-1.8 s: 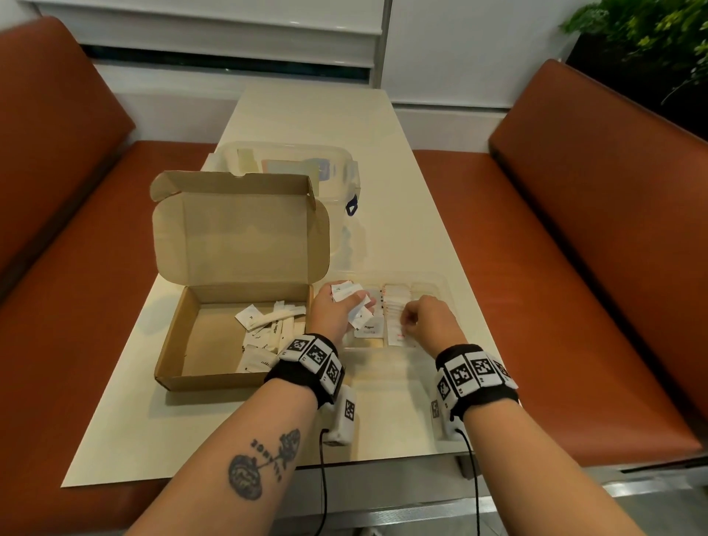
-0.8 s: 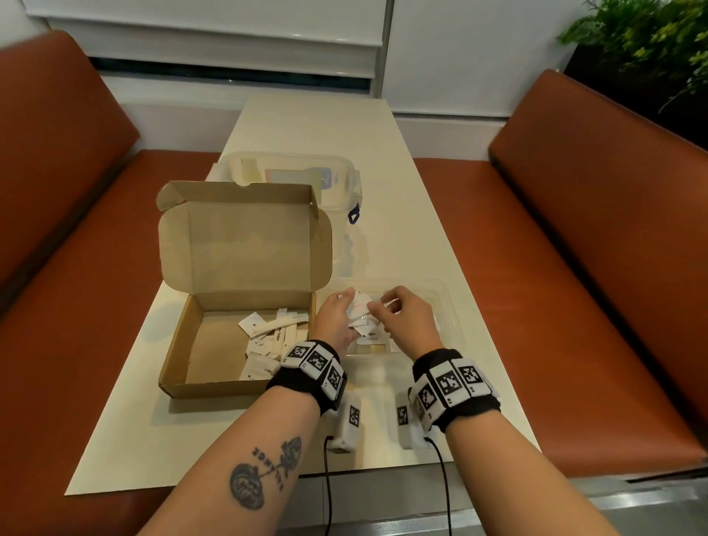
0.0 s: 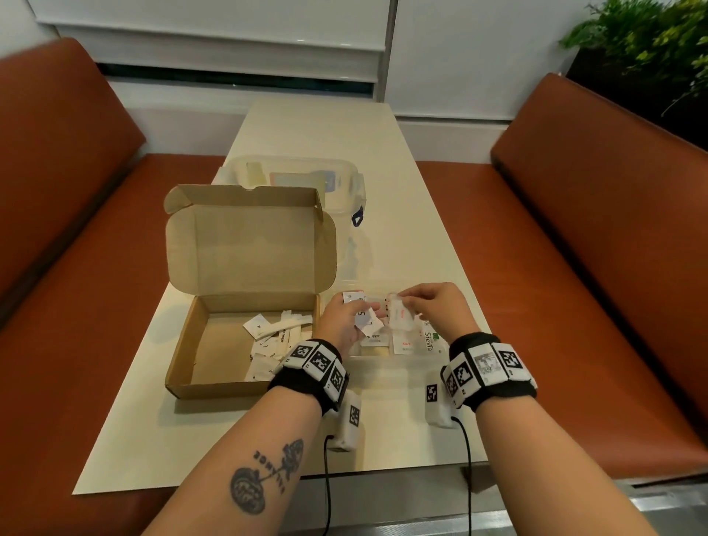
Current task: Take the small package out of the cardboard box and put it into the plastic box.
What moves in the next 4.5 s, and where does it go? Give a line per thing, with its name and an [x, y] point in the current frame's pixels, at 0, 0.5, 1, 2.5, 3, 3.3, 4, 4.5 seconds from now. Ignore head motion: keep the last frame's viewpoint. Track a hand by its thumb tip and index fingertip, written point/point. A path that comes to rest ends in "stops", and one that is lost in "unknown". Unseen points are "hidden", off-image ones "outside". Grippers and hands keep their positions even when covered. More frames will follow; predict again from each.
bunch of small white sachets: [363, 313] [368, 313] [361, 314] [375, 309] [385, 303] [387, 308] [371, 310] [372, 309]
small white sachet with red print: [399, 313] [394, 319] [401, 329] hidden hidden hidden hidden hidden
green and white Stevia sachet: hidden [360, 305] hidden [383, 305] [410, 316] [422, 318] [422, 314] [423, 308]
left hand: [371, 309]/[366, 296] [382, 311]/[370, 299] [363, 299]/[362, 295] [387, 323]/[383, 293] [394, 311]/[393, 285] [393, 313]/[390, 289] [377, 315]/[371, 292] [382, 311]/[372, 294]
right hand: [405, 299]/[397, 297] [397, 318]/[402, 314] [403, 334]/[401, 332] [388, 302]/[391, 296] [404, 298]/[409, 286] [424, 305]/[423, 302] [436, 310]/[428, 306] [431, 303]/[423, 300]

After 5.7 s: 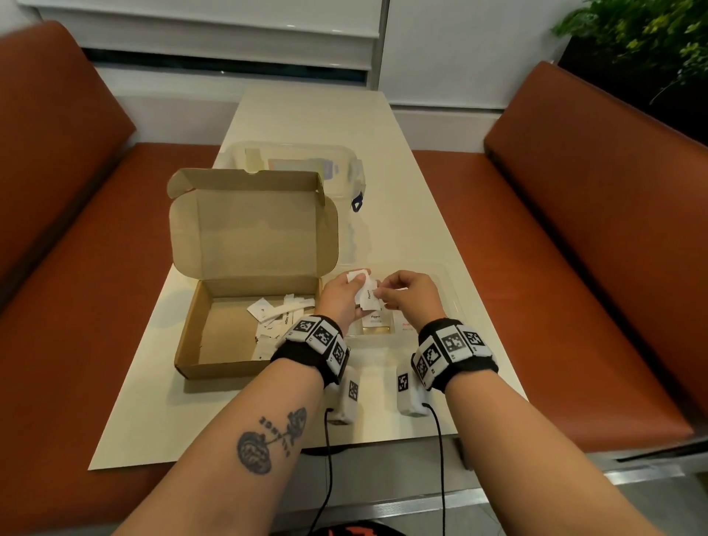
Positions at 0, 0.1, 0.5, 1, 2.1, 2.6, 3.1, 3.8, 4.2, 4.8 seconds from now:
bunch of small white sachets: [363, 288] [364, 288] [350, 284] [360, 281] [372, 286] [365, 277] [390, 288] hidden hidden hidden
small white pepper sachet: [371, 296] [371, 297] [386, 293] [380, 293] [381, 301] hidden hidden hidden hidden hidden
small white sachet with red print: hidden hidden hidden hidden hidden hidden hidden [403, 302] [415, 313] [413, 318]
left hand: [361, 277]/[369, 272] [365, 277]/[371, 273] [350, 280]/[359, 271] [373, 294]/[367, 285] [376, 290]/[371, 291] [362, 270]/[375, 262] [387, 285]/[384, 275] [395, 295]/[400, 292] [407, 315]/[412, 309] [410, 320]/[411, 309]
right hand: [376, 291]/[381, 288] [370, 291]/[378, 282] [389, 289]/[389, 285] [387, 292]/[384, 284] [385, 311]/[386, 296] [377, 283]/[381, 283] [403, 279]/[406, 279] [451, 286]/[448, 278] [453, 290]/[449, 284] [452, 295]/[447, 291]

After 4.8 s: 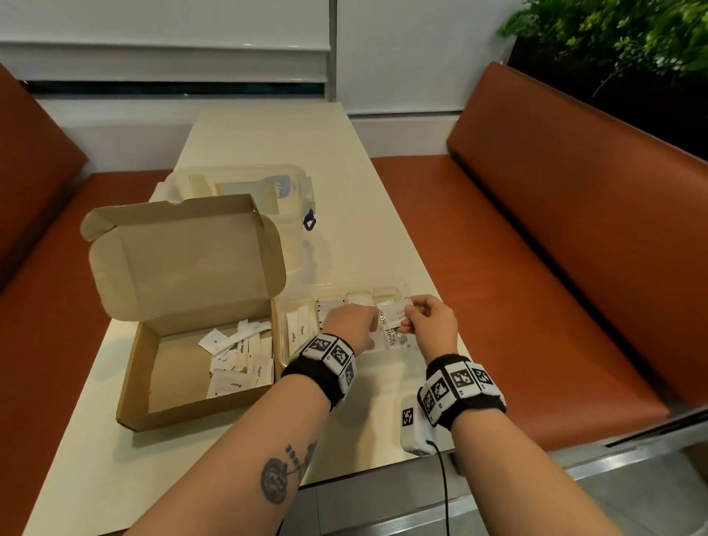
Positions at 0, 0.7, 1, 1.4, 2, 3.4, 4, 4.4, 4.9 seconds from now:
small white sachet with red print: [395, 313] [395, 314] [382, 313] [366, 329] [368, 330] [371, 331] hidden hidden hidden
bunch of white stick packets: [243, 344] [243, 344] [243, 344] [243, 344] [243, 344] [243, 344] [243, 344] [243, 344] [259, 331]
left hand: [372, 339]/[372, 326] [369, 339]/[363, 324] [371, 309]/[371, 312] [361, 333]/[354, 335] [366, 335]/[360, 330] [361, 330]/[359, 324] [281, 302]/[274, 308] [235, 345]/[221, 357] [261, 344]/[251, 345]
right hand: [412, 308]/[405, 305] [410, 308]/[405, 308] [393, 310]/[392, 309] [377, 334]/[377, 338] [375, 337]/[377, 339] [380, 342]/[383, 334] [319, 309]/[325, 313] [247, 382]/[253, 379] [253, 375]/[261, 374]

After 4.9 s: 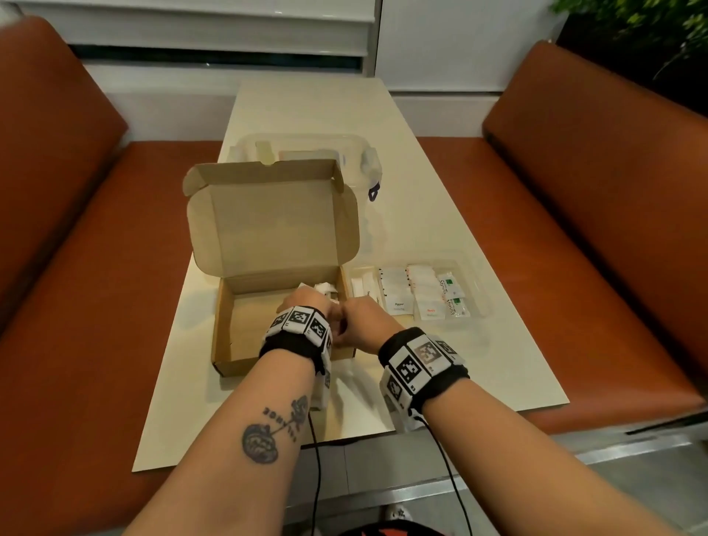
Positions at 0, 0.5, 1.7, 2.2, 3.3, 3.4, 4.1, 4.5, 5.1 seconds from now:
bunch of white stick packets: [327, 294] [333, 293] [324, 292] [331, 294] [282, 277] [280, 277] [323, 269] [355, 261] [329, 263]
white stick packet: hidden hidden hidden hidden hidden hidden hidden [369, 289] [381, 298]
left hand: [329, 306]/[316, 307] [326, 307]/[318, 317] [325, 295]/[318, 293] [339, 283]/[335, 283] [295, 280]/[293, 283] [292, 281]/[290, 285] [345, 268]/[336, 282] [367, 263]/[365, 265] [328, 253]/[340, 269]
right hand: [333, 331]/[337, 331] [334, 333]/[339, 334] [342, 268]/[345, 277] [330, 276]/[336, 278] [321, 300]/[320, 301] [321, 305]/[320, 301] [342, 283]/[345, 271] [368, 275]/[377, 274] [394, 299]/[385, 288]

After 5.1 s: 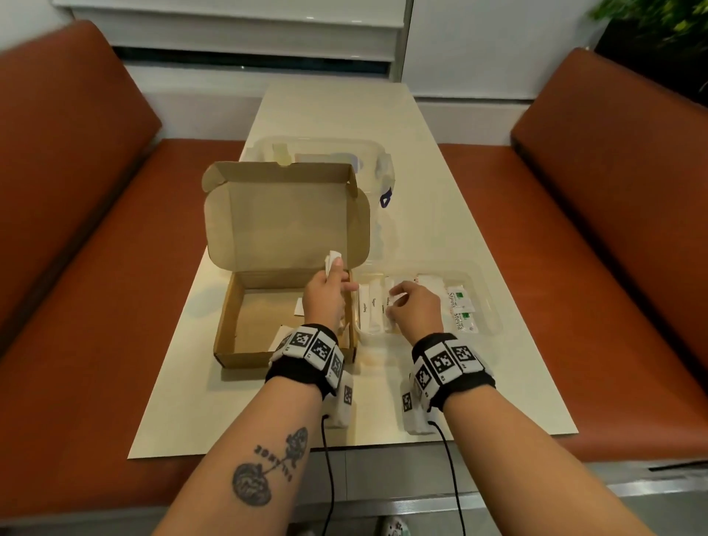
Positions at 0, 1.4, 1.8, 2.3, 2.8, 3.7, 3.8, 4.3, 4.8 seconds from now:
bunch of white stick packets: [333, 269] [346, 259] [346, 257] [332, 261] [337, 263] [345, 282] [346, 285] stops
white stick packet: hidden [368, 280] [371, 293] [367, 305] [368, 306] [375, 306] [375, 306] hidden hidden
white stick packet: hidden hidden hidden hidden hidden [400, 287] [394, 295] [384, 302] [383, 302]
left hand: [334, 257]/[345, 274] [349, 264]/[354, 261] [361, 256]/[360, 261] [328, 257]/[346, 269] [332, 263]/[350, 271] [346, 270]/[352, 270] [347, 274]/[353, 273] stops
right hand: [398, 308]/[390, 297] [370, 267]/[375, 271] [370, 288]/[376, 282] [366, 307]/[367, 290] [368, 314]/[366, 287] [394, 288]/[396, 282] [391, 294]/[392, 282] [393, 303]/[385, 292] [392, 316]/[387, 293]

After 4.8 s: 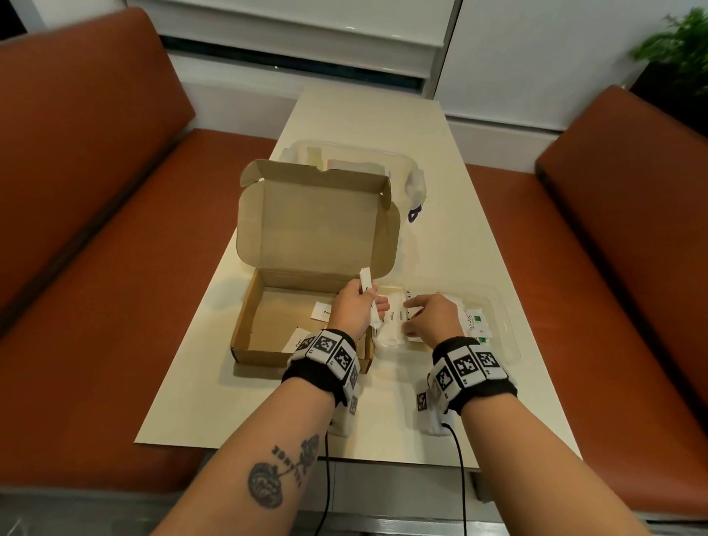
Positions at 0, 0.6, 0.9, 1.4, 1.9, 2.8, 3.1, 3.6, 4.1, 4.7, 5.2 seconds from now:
bunch of white stick packets: [371, 296] [370, 297] [374, 297] [402, 313] [391, 319] hidden hidden hidden hidden hidden hidden
white stick packet: hidden hidden hidden hidden hidden [341, 329] [343, 304] [402, 288] [400, 313] hidden hidden
left hand: [372, 287]/[378, 288] [371, 288]/[378, 289] [370, 282]/[387, 290] [374, 284]/[378, 281] [353, 324]/[367, 314] [335, 339]/[324, 329] [347, 310]/[337, 311] [332, 289]/[324, 286] [254, 293]/[249, 282] [250, 297]/[243, 287] [248, 294]/[246, 287]
right hand: [410, 331]/[406, 308] [398, 323]/[394, 302] [391, 300]/[394, 301] [405, 305]/[413, 300] [397, 329]/[392, 306] [371, 322]/[368, 323] [363, 309]/[364, 310] [404, 297]/[408, 295] [418, 315]/[411, 315] [366, 314]/[357, 302] [342, 326]/[333, 315]

